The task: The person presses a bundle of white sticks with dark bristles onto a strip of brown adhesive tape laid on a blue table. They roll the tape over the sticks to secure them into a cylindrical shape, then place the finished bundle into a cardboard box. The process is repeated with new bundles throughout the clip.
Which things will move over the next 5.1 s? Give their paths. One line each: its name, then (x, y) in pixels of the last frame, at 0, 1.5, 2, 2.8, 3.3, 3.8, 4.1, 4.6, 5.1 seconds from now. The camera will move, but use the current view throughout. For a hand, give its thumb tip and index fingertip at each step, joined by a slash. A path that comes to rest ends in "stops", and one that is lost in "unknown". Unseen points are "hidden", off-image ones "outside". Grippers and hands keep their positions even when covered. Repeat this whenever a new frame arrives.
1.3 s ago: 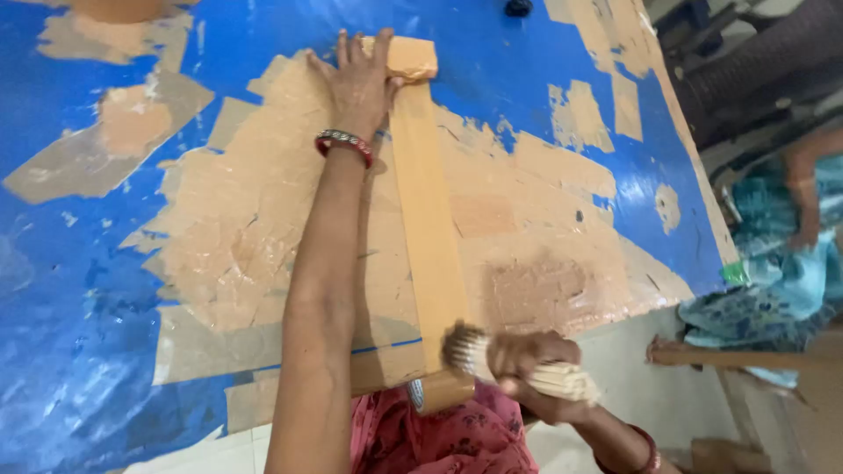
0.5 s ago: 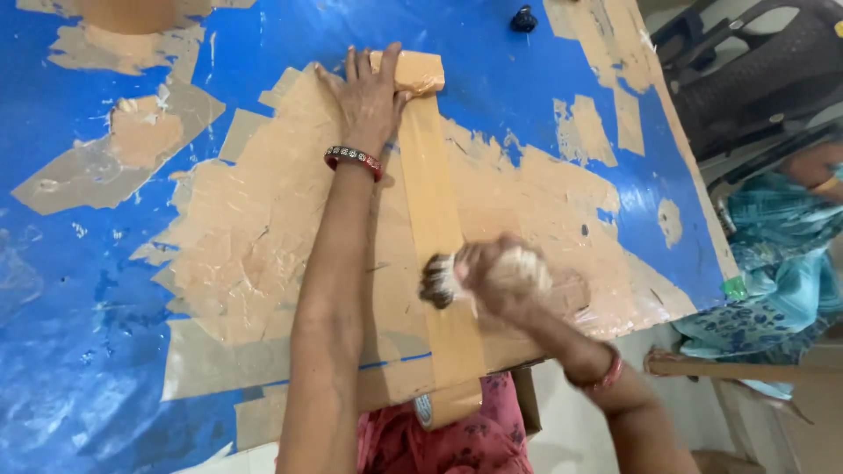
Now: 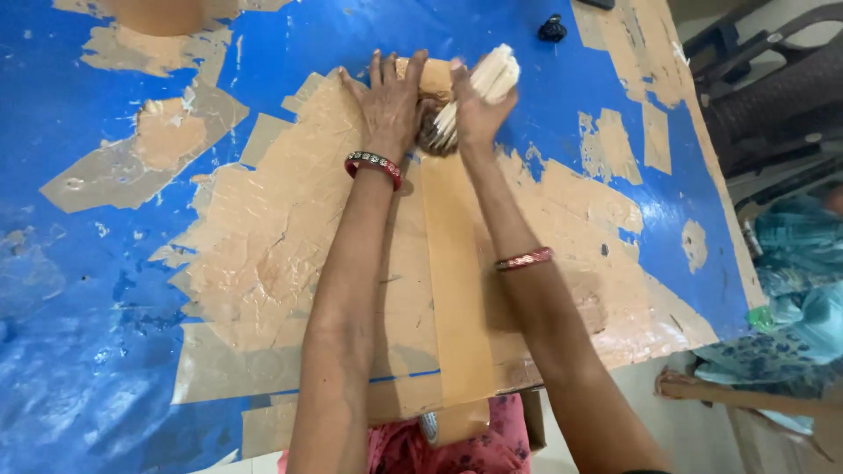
bundle of white brushes with dark bristles: (468, 100) (534, 316) (520, 259) (482, 214) (491, 206) (466, 134) (475, 116) (499, 159) (530, 369)
rolled wad of brown tape: (424, 75) (440, 86) (454, 96) (441, 81) (439, 82) (441, 72) (436, 74) (444, 89) (438, 55)
left hand: (429, 102)/(420, 52) (435, 111)/(429, 59) (444, 118)/(439, 65) (436, 104)/(426, 51) (436, 105)/(427, 53) (429, 101)/(425, 44) (436, 97)/(427, 44) (439, 111)/(435, 60) (431, 81)/(425, 17)
right hand: (458, 64)/(477, 65) (487, 358)/(477, 331) (480, 303)/(477, 285) (462, 290)/(449, 275) (457, 281)/(448, 265) (436, 111)/(439, 110) (453, 83)/(472, 83) (494, 121)/(515, 131) (527, 380)/(548, 378)

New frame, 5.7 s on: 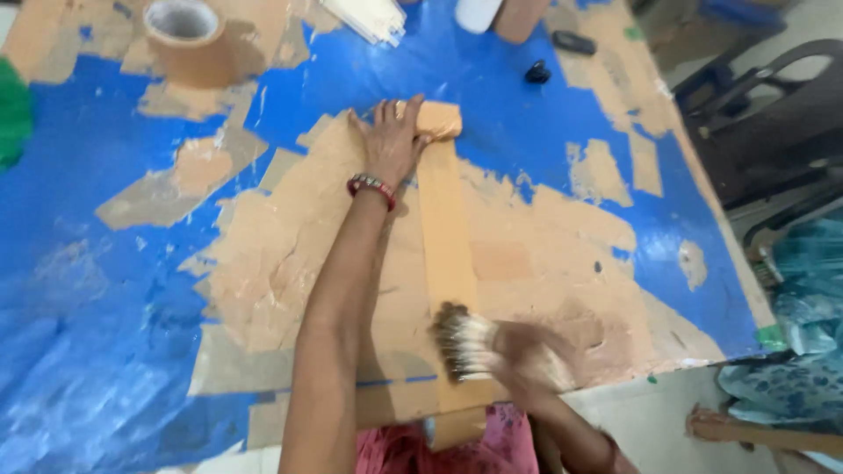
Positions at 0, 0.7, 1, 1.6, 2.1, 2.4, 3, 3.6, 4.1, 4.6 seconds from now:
bundle of white brushes with dark bristles: (501, 350) (460, 242) (499, 353) (458, 292) (460, 288) (461, 285) (467, 298) (465, 289) (480, 296) (572, 400)
right hand: (494, 356)/(512, 359) (441, 232)/(452, 236) (532, 336)/(509, 348) (433, 290)/(461, 292) (428, 290)/(451, 290) (431, 289)/(458, 290) (439, 301)/(464, 302) (441, 288)/(461, 284) (480, 276)/(506, 284) (644, 449)/(661, 451)

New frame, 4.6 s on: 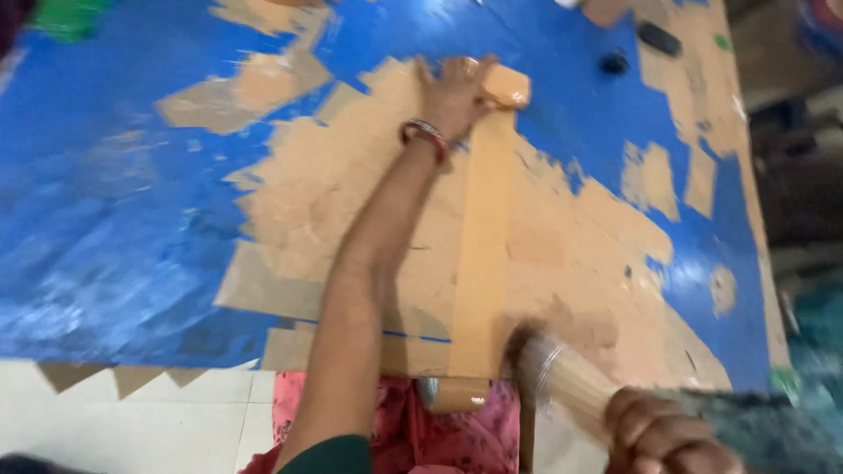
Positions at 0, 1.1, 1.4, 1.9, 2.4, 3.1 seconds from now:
bundle of white brushes with dark bristles: (586, 392) (541, 90) (527, 136) (539, 406) (621, 382) (590, 295)
rolled wad of brown tape: (499, 86) (496, 81) (497, 82) (494, 89) (488, 84) (485, 65)
left hand: (495, 108)/(494, 58) (489, 110)/(491, 59) (490, 105)/(493, 55) (488, 112)/(490, 60) (487, 103)/(498, 55) (474, 90)/(495, 49)
right hand: (654, 458)/(673, 464) (541, 37)/(559, 62) (507, 96)/(527, 108) (519, 431)/(555, 441) (576, 375)/(586, 381) (544, 298)/(550, 296)

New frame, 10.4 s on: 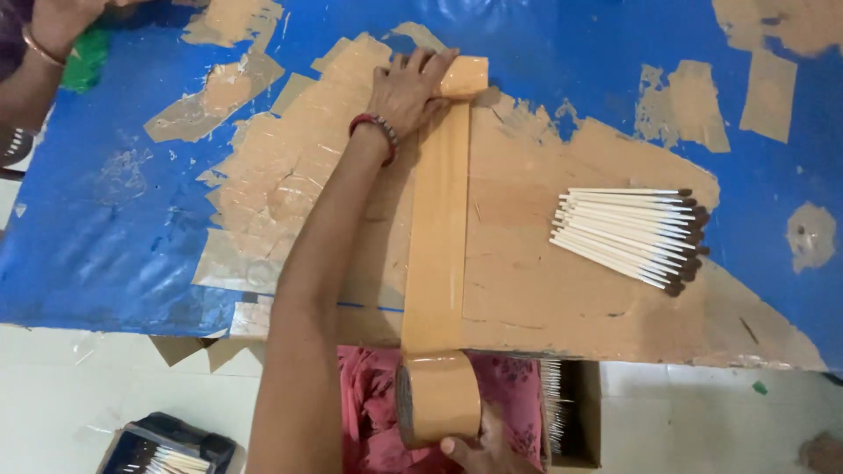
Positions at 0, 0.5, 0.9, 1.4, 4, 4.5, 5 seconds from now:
bundle of white brushes with dark bristles: (630, 234) (630, 234) (630, 234) (632, 213) hidden (493, 155) (490, 258)
roll of brown tape: (439, 399) (443, 393) (460, 372) stops
rolled wad of brown tape: (452, 76) (457, 42) (459, 37) (485, 44) hidden hidden (484, 55)
left hand: (445, 104)/(452, 51) (451, 67)/(441, 16) (459, 63)/(441, 10) (479, 70)/(465, 22) (480, 59)/(467, 59) unknown
right hand: (448, 437)/(444, 392) (463, 419)/(456, 389) (498, 397)/(494, 372) (625, 272)/(637, 191) unknown

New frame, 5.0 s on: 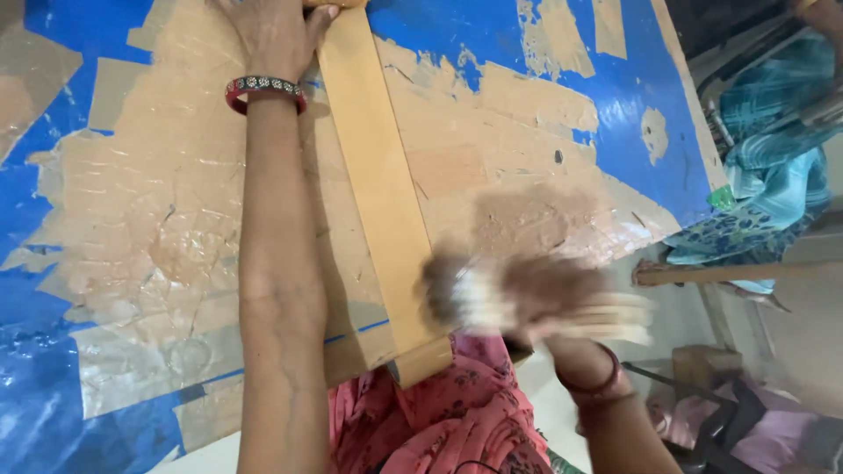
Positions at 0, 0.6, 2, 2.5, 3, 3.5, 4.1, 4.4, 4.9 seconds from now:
bundle of white brushes with dark bristles: (527, 300) (486, 260) (481, 89) (394, 72) (344, 16) (372, 119) (511, 359) (514, 306) (377, 167)
rolled wad of brown tape: (329, 3) outside hidden outside outside outside outside outside outside
left hand: (335, 16)/(303, 10) (340, 36)/outside unknown
right hand: (512, 288)/(523, 278) (441, 263)/(466, 244) (399, 81)/(407, 54) outside (302, 9)/outside (339, 79)/(375, 79) (512, 395)/(533, 396) (502, 321)/(532, 340) (359, 125)/(395, 143)

